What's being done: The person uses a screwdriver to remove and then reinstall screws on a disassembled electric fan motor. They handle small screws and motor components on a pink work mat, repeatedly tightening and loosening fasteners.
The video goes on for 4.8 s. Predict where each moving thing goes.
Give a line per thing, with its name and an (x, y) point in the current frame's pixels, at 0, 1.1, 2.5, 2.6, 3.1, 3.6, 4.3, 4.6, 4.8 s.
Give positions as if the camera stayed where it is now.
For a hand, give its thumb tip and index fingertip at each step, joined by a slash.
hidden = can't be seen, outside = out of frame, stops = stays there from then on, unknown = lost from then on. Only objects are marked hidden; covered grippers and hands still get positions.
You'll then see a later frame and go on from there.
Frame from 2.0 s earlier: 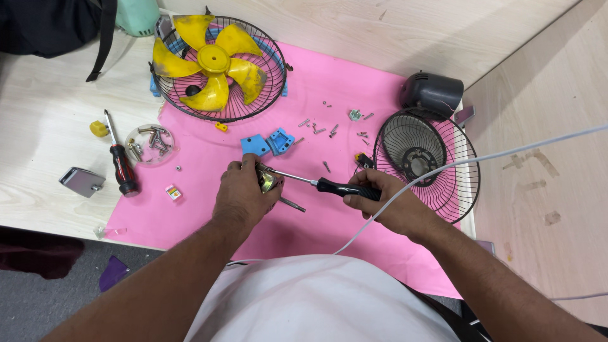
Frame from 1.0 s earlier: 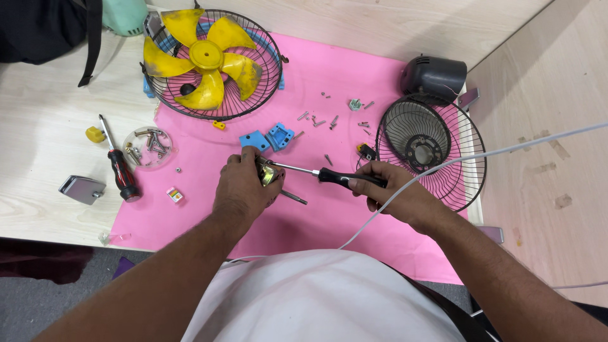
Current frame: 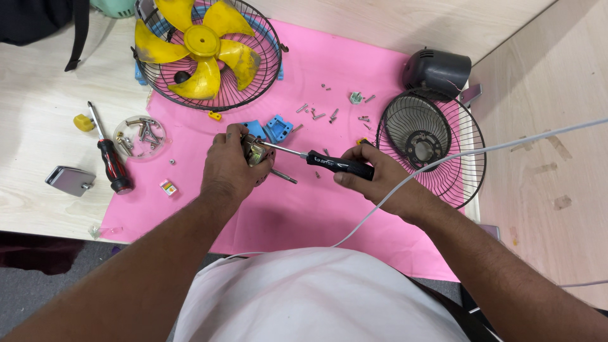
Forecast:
right hand: (335, 179)/(343, 169) (337, 178)/(344, 164) (346, 168)/(352, 170) (344, 165)/(348, 166) (336, 175)/(346, 150) (339, 177)/(348, 158) (343, 169)/(347, 170) (343, 178)/(347, 174) (335, 181)/(345, 158)

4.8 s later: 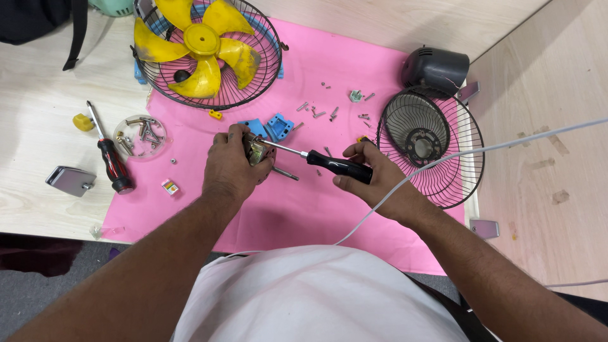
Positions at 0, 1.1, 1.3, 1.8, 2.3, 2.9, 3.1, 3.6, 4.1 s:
metal fan motor with shaft: (256, 152) (256, 151) (255, 151) (257, 151) (258, 150) (256, 153) (256, 157) (256, 164) (254, 166)
left hand: (272, 161)/(246, 131) (273, 160)/(249, 131) (272, 160)/(249, 130) (273, 160)/(250, 128) (274, 159)/(251, 129) (271, 163)/(252, 133) (269, 168)/(253, 136) (266, 176)/(250, 141) (265, 178)/(245, 144)
right hand: (335, 179)/(345, 156) (333, 168)/(347, 139) (344, 163)/(351, 163) (345, 161)/(351, 164) (345, 157)/(350, 159) (348, 152)/(350, 162) (350, 155)/(351, 162) (348, 174)/(349, 164) (347, 175)/(350, 161)

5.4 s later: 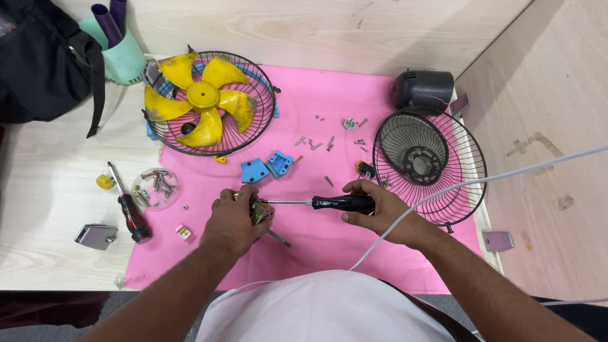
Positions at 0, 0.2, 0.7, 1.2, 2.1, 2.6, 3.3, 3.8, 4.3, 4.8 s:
black-handled screwdriver: (319, 202) (319, 201) (317, 202) (316, 208) (322, 173) (318, 172) (319, 174) (315, 185) (315, 203) (315, 205)
metal fan motor with shaft: (259, 212) (259, 213) (256, 213) (256, 212) (257, 176) (256, 175) (256, 177) (253, 192) (255, 212) (255, 213)
left hand: (270, 222)/(254, 192) (269, 224)/(253, 194) (268, 222)/(241, 192) (269, 218)/(242, 193) (273, 178)/(240, 154) (273, 174)/(238, 153) (273, 178)/(237, 155) (272, 194)/(240, 172) (274, 213)/(244, 195) (273, 214)/(244, 194)
right hand: (343, 217)/(343, 191) (343, 210)/(344, 196) (341, 212)/(341, 197) (340, 223)/(340, 205) (347, 194)/(351, 168) (344, 194)/(347, 168) (344, 195)/(348, 170) (341, 203)/(343, 180) (338, 215)/(343, 196) (339, 217)/(344, 199)

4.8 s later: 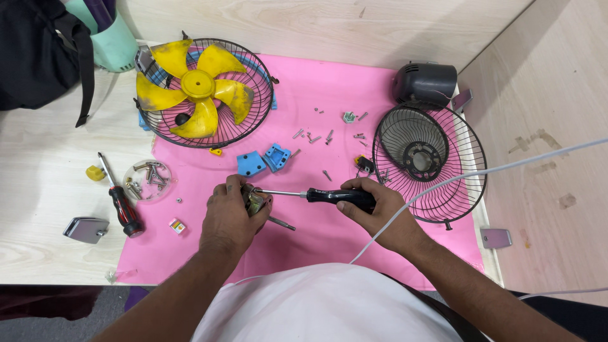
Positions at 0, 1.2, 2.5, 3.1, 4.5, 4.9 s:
right hand: (340, 207)/(345, 189) (345, 220)/(349, 197) (344, 215)/(343, 199) (346, 215)/(346, 198) (348, 208)/(345, 193) (348, 209)/(345, 194)

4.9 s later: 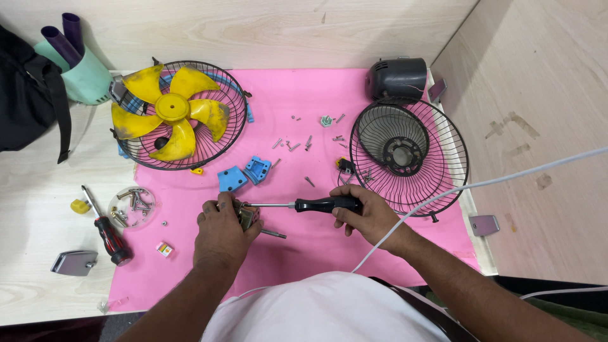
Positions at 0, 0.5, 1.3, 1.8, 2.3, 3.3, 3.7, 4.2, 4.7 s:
right hand: (335, 213)/(331, 198) (335, 213)/(334, 202) (337, 204)/(335, 188) (337, 196)/(334, 195) (337, 193)/(335, 192) (337, 190)/(336, 189) (336, 202)/(335, 205) (334, 211)/(333, 205) (332, 215)/(331, 206)

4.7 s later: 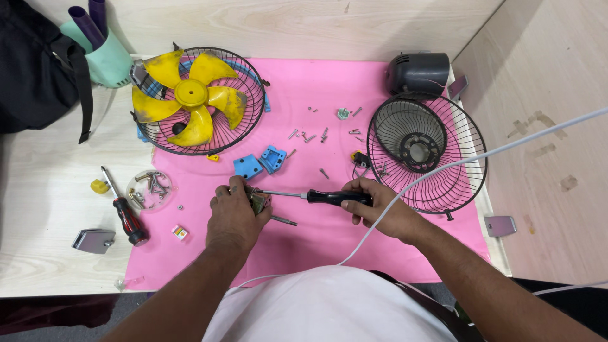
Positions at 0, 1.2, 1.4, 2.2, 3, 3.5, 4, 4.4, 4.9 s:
black-handled screwdriver: (314, 196) (299, 195) (299, 195) (297, 191) (296, 192) (292, 187) stops
metal fan motor with shaft: (257, 201) (240, 204) (241, 206) (240, 204) (239, 203) (237, 198) stops
left hand: (272, 207)/(242, 187) (254, 210)/(222, 188) (254, 210)/(223, 190) (253, 209)/(222, 190) (254, 211)/(222, 188) (251, 200)/(222, 180) (250, 200)/(224, 181) (251, 198)/(219, 185) (250, 198)/(220, 185)
right hand: (344, 206)/(343, 197) (329, 207)/(327, 193) (329, 201)/(327, 187) (325, 199)/(328, 179) (324, 199)/(327, 189) (320, 195)/(323, 189) (312, 188)/(315, 177) (314, 180)/(311, 183) (318, 172)/(308, 190)

